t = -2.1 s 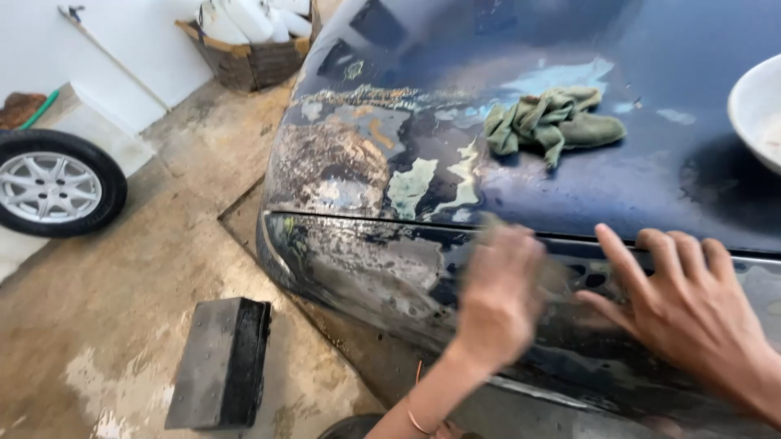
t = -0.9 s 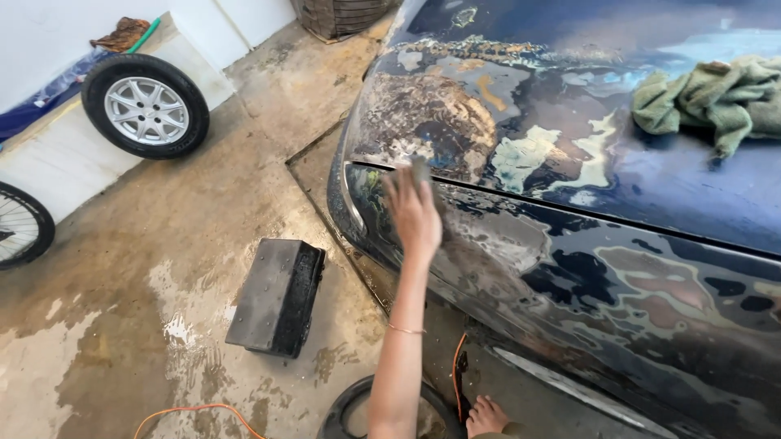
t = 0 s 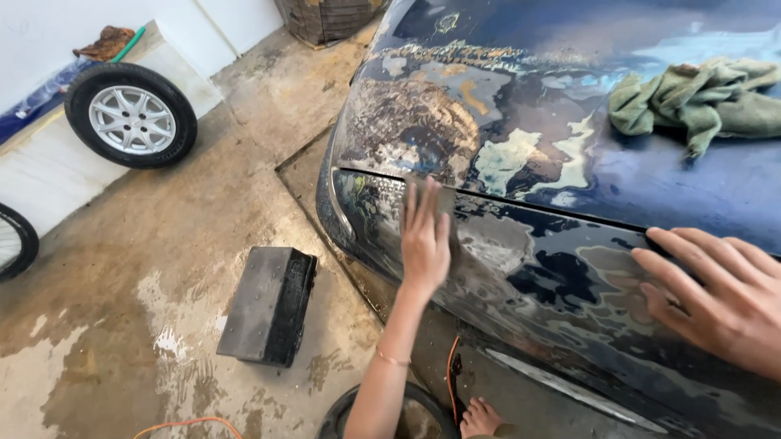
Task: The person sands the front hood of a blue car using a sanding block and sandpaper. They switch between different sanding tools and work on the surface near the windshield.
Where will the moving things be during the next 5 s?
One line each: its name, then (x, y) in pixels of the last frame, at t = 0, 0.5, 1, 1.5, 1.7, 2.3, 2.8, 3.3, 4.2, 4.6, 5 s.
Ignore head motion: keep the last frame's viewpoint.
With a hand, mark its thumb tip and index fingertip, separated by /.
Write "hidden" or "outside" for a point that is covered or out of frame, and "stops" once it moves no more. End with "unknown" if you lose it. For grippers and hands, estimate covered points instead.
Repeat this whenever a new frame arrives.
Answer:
small worn sandpaper, red with grey backing: (437, 201) (426, 198) (476, 208) (492, 218) (429, 182) (528, 241) (428, 182) (384, 178) (453, 209) (393, 183) (471, 223)
left hand: (446, 213)/(434, 181) (435, 214)/(430, 181) (478, 228)/(487, 194) (491, 222)/(486, 189) (440, 192)/(425, 168) (539, 272)/(539, 234) (431, 194)/(421, 167) (389, 186)/(375, 165) (457, 217)/(464, 208) (400, 187)/(383, 172) (478, 253)/(471, 220)
right hand: (643, 290)/(641, 256) (611, 290)/(628, 228) (601, 303)/(612, 221) (594, 301)/(614, 219) (589, 296)/(611, 218) (591, 297)/(615, 218) (592, 298)/(614, 217) (574, 289)/(596, 209) (503, 254)/(509, 195) (505, 250)/(510, 199) (496, 261)/(509, 205)

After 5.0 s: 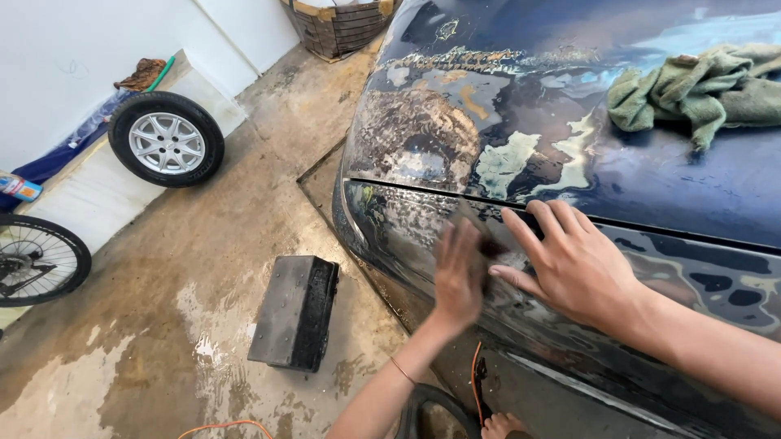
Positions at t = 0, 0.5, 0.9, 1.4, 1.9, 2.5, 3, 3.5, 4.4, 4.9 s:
small worn sandpaper, red with grey backing: (473, 232) (475, 240) (404, 195) (488, 240) (462, 212) (393, 178) (448, 200) (506, 222) outside outside
left hand: (482, 261)/(474, 228) (494, 264)/(479, 228) (409, 212)/(399, 189) (500, 273)/(493, 241) (471, 228)/(456, 197) (402, 186)/(388, 168) (459, 217)/(462, 186) (514, 250)/(511, 213) outside outside
right hand: (496, 270)/(507, 213) (493, 276)/(507, 218) (494, 280)/(508, 220) (494, 282)/(506, 219) (495, 271)/(509, 214) (541, 229)/(524, 208) (554, 199)/(533, 189) (561, 205)/(536, 198) outside outside

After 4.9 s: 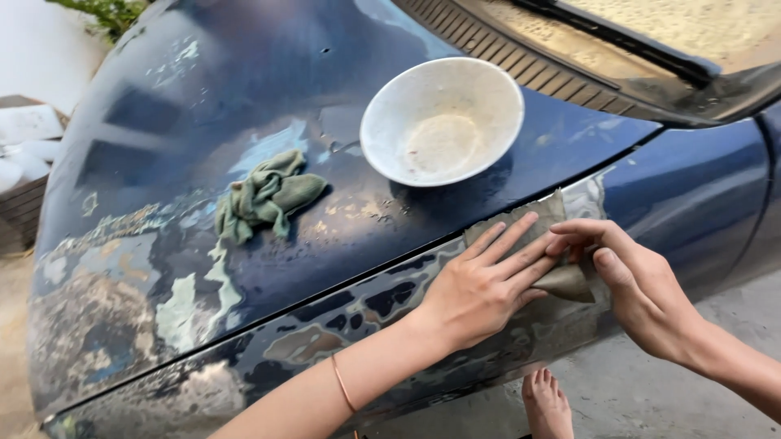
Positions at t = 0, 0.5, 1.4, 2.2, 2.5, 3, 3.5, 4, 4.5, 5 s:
small worn sandpaper, red with grey backing: (537, 246) (627, 223) (721, 162) (673, 172) (663, 187) (664, 187) (664, 186) (619, 192) (628, 197) (690, 143)
left hand: (543, 291)/(560, 250) (633, 278)/(646, 208) (523, 228)/(547, 190) (526, 220)/(544, 189) (531, 221)/(544, 189) (536, 221)/(545, 188) (537, 222)/(546, 188) (530, 224)/(544, 189) (517, 226)/(538, 195) (516, 225)/(531, 197)
right hand: (597, 246)/(556, 232) (686, 207)/(648, 193) (650, 176)/(678, 127) (622, 204)/(633, 154) (611, 221)/(624, 169) (611, 221)/(625, 168) (612, 221)/(625, 168) (580, 238)/(584, 186) (590, 237)/(590, 189) (621, 176)/(621, 134)

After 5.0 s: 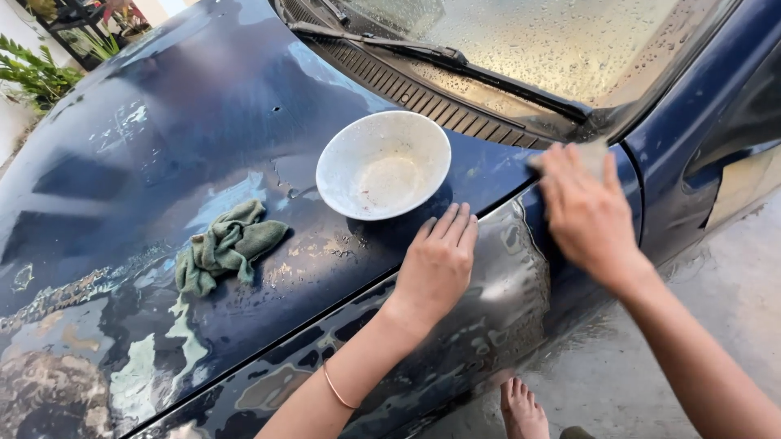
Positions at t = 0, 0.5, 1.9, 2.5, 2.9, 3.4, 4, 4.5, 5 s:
small worn sandpaper, red with grey backing: (583, 165) (580, 165) (581, 217) (586, 209) (560, 164) (521, 190) (656, 256) (680, 239) (707, 220)
larger sandpaper sheet, red with beige backing: (744, 183) (744, 183) outside outside (661, 177) (598, 178) (582, 181) stops
left hand: (463, 244)/(473, 219) (457, 249)/(469, 220) (557, 241)/(573, 231) (565, 234)/(571, 220) (527, 184)/(527, 187) (499, 171)/(512, 198) (618, 217)/(607, 210) (681, 218)/(668, 211) (632, 222)/(628, 216)
right hand: (539, 194)/(533, 162) (541, 191)/(536, 159) (735, 186)/(744, 185) outside (714, 151)/(693, 147) (576, 148)/(567, 114) (709, 238)/(677, 229) (767, 200)/outside (760, 168)/(780, 147)

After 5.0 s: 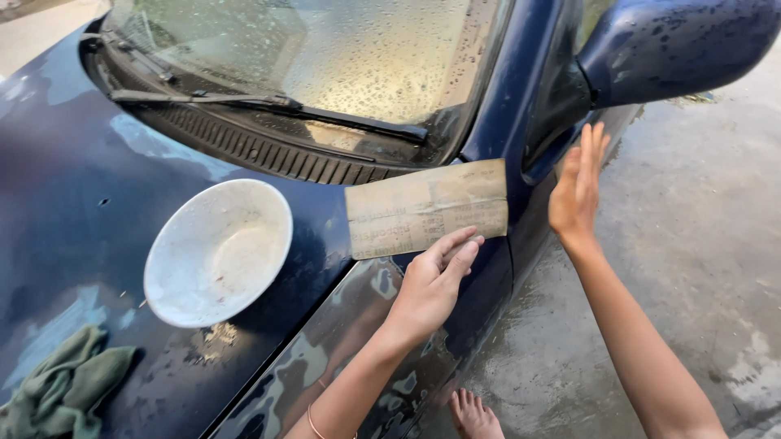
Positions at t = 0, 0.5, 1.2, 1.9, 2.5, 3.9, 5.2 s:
small worn sandpaper, red with grey backing: (546, 210) (560, 186) stops
larger sandpaper sheet, red with beige backing: (427, 209) (425, 208) (426, 211) (398, 236) (393, 257) (374, 273) (358, 354)
left hand: (472, 243)/(475, 229) (384, 282)/(387, 260) (361, 301)/(339, 269) (316, 263)/(313, 242) (342, 294)/(330, 233) (321, 309)/(266, 253) (322, 281)/(327, 255)
right hand: (573, 149)/(584, 124) (386, 252)/(384, 179) (360, 255)/(376, 233) (363, 263)/(370, 266) (403, 261)/(439, 190) (409, 288)/(391, 257) (332, 348)/(334, 292)

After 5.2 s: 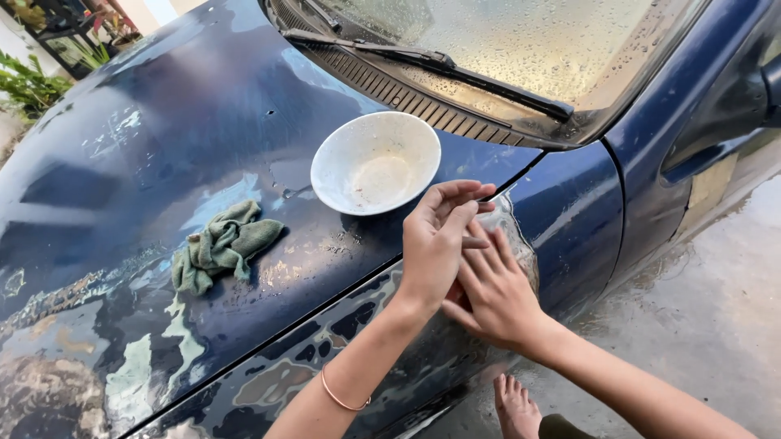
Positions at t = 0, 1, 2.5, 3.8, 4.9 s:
larger sandpaper sheet, red with beige backing: (459, 290) (426, 287) (462, 262) (463, 265) (457, 273)
left hand: (472, 203)/(480, 185) (344, 166)/(352, 153) (417, 288)/(404, 246) (430, 287)/(416, 279) (404, 282)/(399, 284)
right hand: (436, 279)/(452, 230) (424, 290)/(419, 241) (458, 302)/(441, 239) (460, 300)/(440, 242) (449, 301)/(437, 248)

